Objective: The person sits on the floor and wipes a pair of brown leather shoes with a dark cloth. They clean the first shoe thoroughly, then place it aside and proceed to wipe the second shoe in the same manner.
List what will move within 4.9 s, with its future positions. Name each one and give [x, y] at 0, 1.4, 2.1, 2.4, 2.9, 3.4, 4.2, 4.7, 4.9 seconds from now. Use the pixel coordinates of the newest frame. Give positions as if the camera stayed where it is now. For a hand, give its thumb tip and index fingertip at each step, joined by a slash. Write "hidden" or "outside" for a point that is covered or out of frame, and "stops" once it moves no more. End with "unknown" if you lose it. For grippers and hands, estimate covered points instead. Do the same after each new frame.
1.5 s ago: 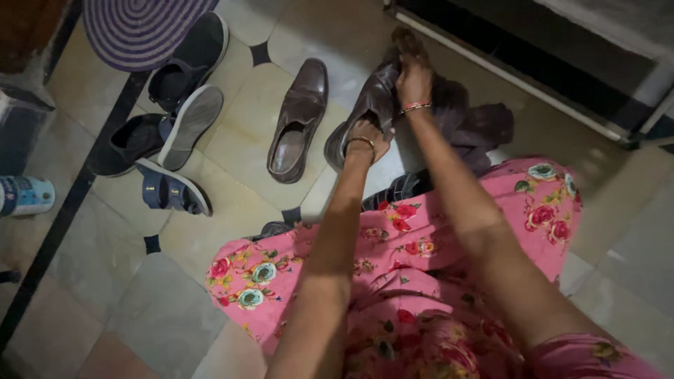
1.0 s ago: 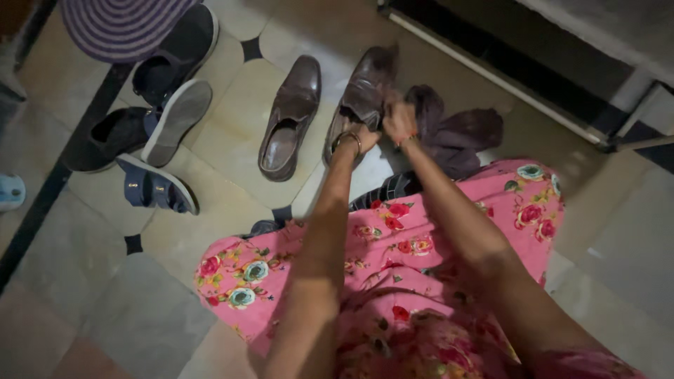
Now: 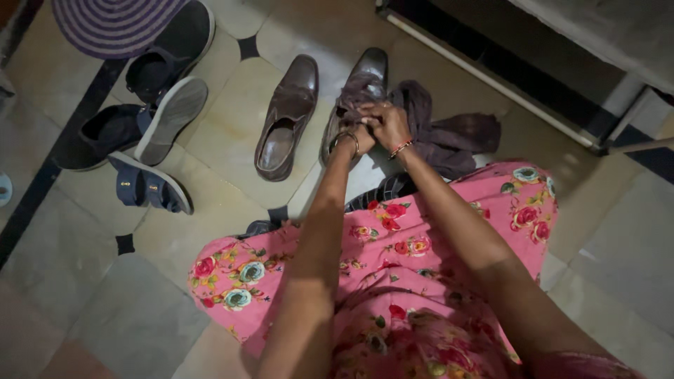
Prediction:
brown leather shoe: [356, 104] [357, 104] [359, 105] [357, 104] [359, 107] [359, 108] [338, 97] [337, 104] [341, 107]
dark purple-brown cloth: [434, 130] [440, 122] [447, 119] [444, 106] [446, 131] [448, 116] [427, 127] [423, 133] [412, 126]
left hand: [377, 134]/[369, 129] [373, 138]/[372, 125] [381, 138]/[364, 136] [381, 136]/[369, 137] [381, 137]/[369, 136] [376, 128]/[385, 123] [329, 105]/[351, 102] [331, 103]/[349, 101] [333, 105]/[344, 99]
right hand: [365, 120]/[361, 110] [351, 104]/[338, 94] [386, 99]/[365, 86] [365, 77]/[356, 65] [380, 124]/[371, 107] [369, 82]/[371, 58] [344, 149]/[351, 120] [371, 160]/[374, 154] [419, 123]/[434, 111]

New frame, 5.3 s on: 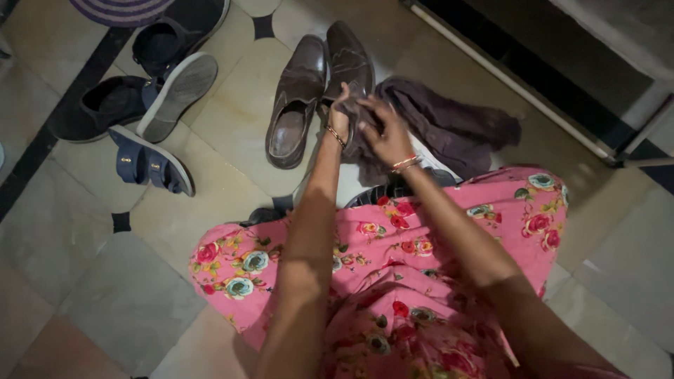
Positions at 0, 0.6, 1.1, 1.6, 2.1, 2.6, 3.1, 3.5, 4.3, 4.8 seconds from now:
dark purple-brown cloth: [437, 126] [442, 131] [443, 124] [441, 124] [438, 126] [442, 96] [438, 96] [445, 98] [441, 102] [438, 99]
right hand: [360, 127]/[363, 102] [357, 142]/[363, 119] [356, 97]/[358, 69] [360, 87]/[358, 61] [356, 125]/[370, 98] [361, 63]/[365, 36] [366, 116]/[379, 96] [355, 123]/[369, 94] [359, 90]/[371, 62] [356, 130]/[363, 103]

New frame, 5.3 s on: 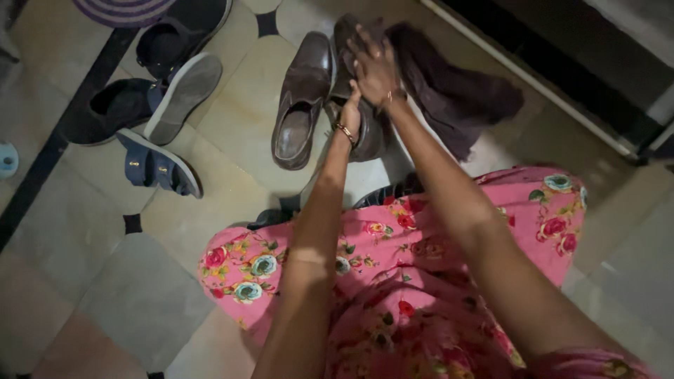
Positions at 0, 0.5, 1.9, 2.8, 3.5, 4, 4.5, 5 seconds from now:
brown leather shoe: [358, 86] [360, 87] [370, 95] [386, 104] stops
dark purple-brown cloth: [448, 89] [437, 79] [504, 101] [520, 127] [521, 129] [517, 125] [512, 131] [523, 130]
left hand: [352, 84]/[369, 82] [360, 81]/[372, 86] [361, 168]/[377, 130] [442, 101]/[447, 89] [441, 102]/[440, 91] [445, 97]/[445, 92] [452, 102]/[447, 84] [445, 91]/[446, 82]
right hand: [357, 64]/[350, 40] [367, 62]/[360, 36] [513, 97]/[555, 68] [465, 79]/[469, 77] [455, 99]/[455, 96] [462, 65]/[461, 61] [454, 102]/[447, 94] [462, 57]/[453, 56]

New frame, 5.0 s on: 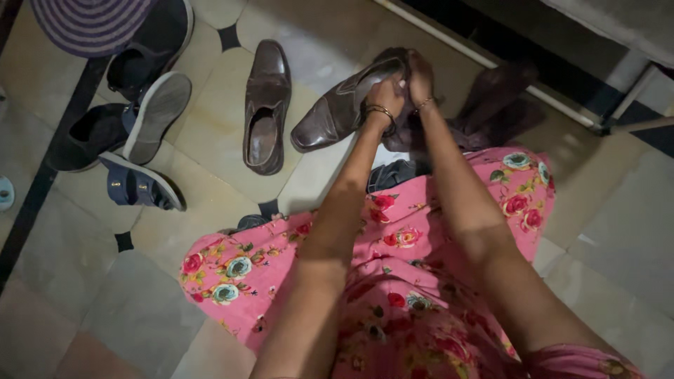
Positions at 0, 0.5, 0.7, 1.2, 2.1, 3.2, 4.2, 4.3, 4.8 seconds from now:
brown leather shoe: [350, 102] [347, 104] [351, 100] [346, 105] [345, 106] [346, 109] [318, 107] [309, 106] [295, 94]
dark purple-brown cloth: [479, 116] [474, 120] [477, 118] [468, 122] [470, 124] [467, 125] [450, 132] [443, 132] [391, 115]
left hand: [401, 85]/[401, 77] [408, 88]/[402, 79] [403, 85]/[402, 80] [401, 88]/[402, 79] [400, 89]/[402, 77] [403, 88]/[401, 81] [353, 146]/[359, 136] [326, 149]/[333, 142] [323, 136]/[307, 114]
right hand: [411, 51]/[405, 51] [413, 89]/[407, 85] [416, 65]/[407, 64] [408, 75]/[402, 76] [412, 74]/[406, 62] [410, 83]/[400, 80] [372, 87]/[372, 91] [363, 87]/[359, 94] [294, 30]/[300, 29]

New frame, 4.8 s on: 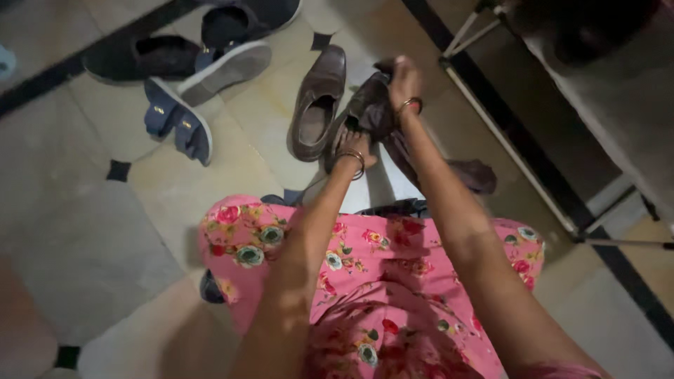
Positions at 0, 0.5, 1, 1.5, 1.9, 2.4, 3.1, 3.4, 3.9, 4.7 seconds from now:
dark purple-brown cloth: [442, 166] [443, 179] [450, 173] [445, 177] [453, 171] [449, 171] [460, 172] [458, 173] [451, 174] [450, 162]
left hand: [371, 159]/[363, 134] [374, 151]/[369, 126] [374, 154]/[371, 135] [377, 145]/[367, 131] [374, 159]/[366, 136] [375, 154]/[368, 129] [375, 156]/[366, 138] [376, 156]/[368, 134] [377, 144]/[371, 125] [373, 153]/[363, 136]
right hand: [400, 65]/[399, 66] [371, 129]/[367, 114] [354, 97]/[347, 93] [364, 118]/[358, 101] [361, 99]/[356, 83] [362, 106]/[355, 94] [364, 86]/[363, 67] [364, 87]/[363, 72] [364, 123]/[360, 102] [370, 97]/[370, 78]

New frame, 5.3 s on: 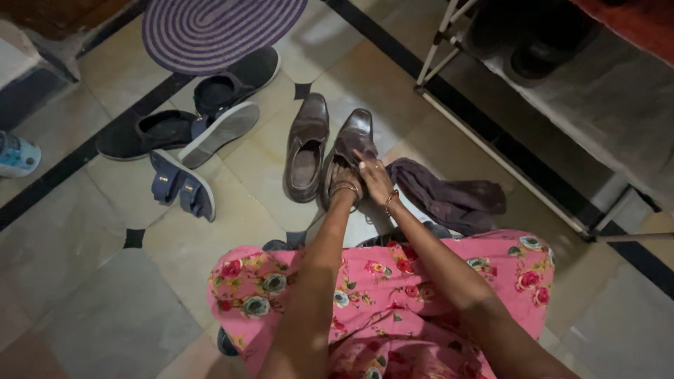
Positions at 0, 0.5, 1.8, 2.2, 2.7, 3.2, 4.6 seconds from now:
dark purple-brown cloth: [442, 197] [440, 188] [437, 172] [420, 180] [432, 193] [429, 178] [445, 195]
left hand: [359, 186]/[355, 167] [363, 191]/[355, 165] [372, 184]/[368, 182] [378, 175]/[375, 161] [376, 180]/[371, 171] [372, 158]/[367, 149] [370, 179]/[355, 175]
right hand: [363, 166]/[357, 152] [341, 137]/[337, 125] [365, 136]/[353, 131] [338, 193]/[337, 187] [367, 159]/[351, 145] [354, 170]/[347, 161] [368, 142]/[368, 121]

